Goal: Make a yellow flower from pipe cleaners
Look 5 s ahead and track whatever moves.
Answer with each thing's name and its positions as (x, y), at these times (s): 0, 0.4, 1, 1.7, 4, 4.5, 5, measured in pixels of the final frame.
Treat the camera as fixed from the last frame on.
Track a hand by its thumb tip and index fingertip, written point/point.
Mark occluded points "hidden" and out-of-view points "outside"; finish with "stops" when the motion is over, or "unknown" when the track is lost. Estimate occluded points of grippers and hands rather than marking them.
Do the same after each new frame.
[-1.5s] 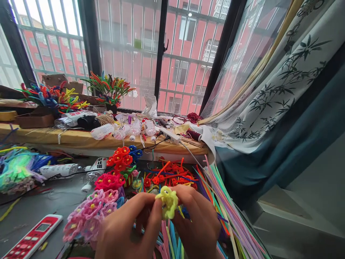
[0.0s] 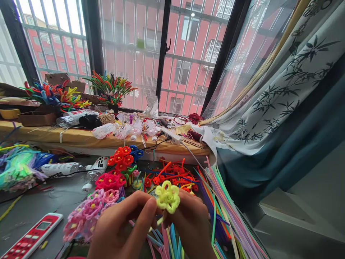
yellow pipe cleaner flower: (168, 197) (167, 199) (162, 202) (168, 218) (177, 211) (180, 216) (182, 217)
right hand: (162, 199)/(161, 221) (160, 206)/(159, 223) (160, 217)/(157, 237) (165, 225)/(167, 229) (169, 209)/(164, 217) (169, 209)/(166, 226) (177, 208)/(170, 219)

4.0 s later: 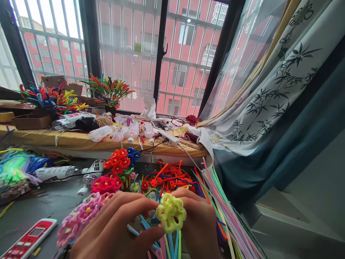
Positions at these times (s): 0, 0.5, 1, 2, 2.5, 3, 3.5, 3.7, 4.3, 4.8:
yellow pipe cleaner flower: (171, 212) (173, 217) (176, 218) (176, 243) (177, 240) (178, 236) (177, 245) (173, 236) (174, 222) (170, 220)
right hand: (163, 210)/(159, 218) (163, 210)/(160, 227) (171, 209)/(164, 220) (169, 254)/outside (170, 245)/(179, 255) (175, 243)/(175, 247) (171, 247)/(173, 244) (167, 237)/(164, 242) (169, 222)/(168, 227) (171, 222)/(170, 227)

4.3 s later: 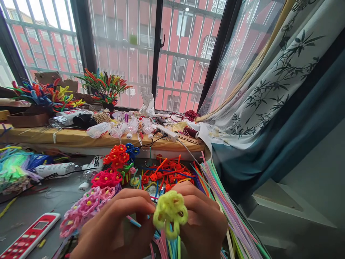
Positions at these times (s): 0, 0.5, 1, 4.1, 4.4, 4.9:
yellow pipe cleaner flower: (170, 212) (166, 210) (163, 205) (178, 247) (177, 232) (175, 235)
left hand: (148, 211)/(151, 212) (146, 211)/(148, 210) (138, 210)/(143, 208) unknown
right hand: (165, 211)/(164, 217) (167, 211)/(166, 216) (163, 200)/(168, 201) (177, 230)/(181, 236) (175, 219)/(180, 220) (172, 217)/(176, 224)

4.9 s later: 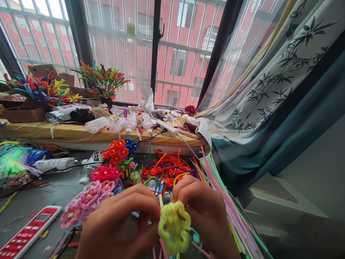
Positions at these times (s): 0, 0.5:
yellow pipe cleaner flower: (174, 227) (164, 211)
left hand: (168, 220)/(166, 231) (152, 206)/(155, 213)
right hand: (171, 209)/(175, 217) (163, 220)/(172, 209)

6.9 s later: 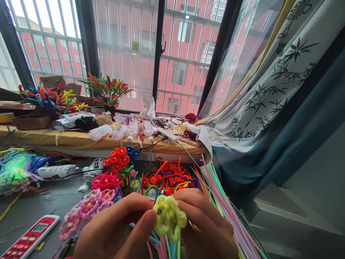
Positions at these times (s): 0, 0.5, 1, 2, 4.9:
yellow pipe cleaner flower: (169, 216) (168, 212) (168, 208) (168, 199) (161, 195)
right hand: (175, 210)/(168, 212) (163, 212)/(157, 221) (170, 204)/(161, 212) (166, 200)/(166, 212) (163, 197)/(158, 212)

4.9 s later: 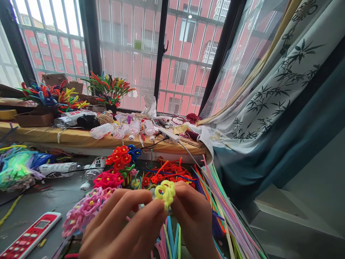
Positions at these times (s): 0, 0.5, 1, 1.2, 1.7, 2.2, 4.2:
yellow pipe cleaner flower: (165, 194) (164, 198) (166, 200) (167, 198) (168, 197) (166, 199) (168, 202)
right hand: (166, 196)/(162, 210) (166, 200)/(161, 212) (168, 199)/(162, 212) (171, 199)/(165, 211) (174, 197)/(168, 213) (171, 198)/(164, 213) (170, 203)/(169, 221)

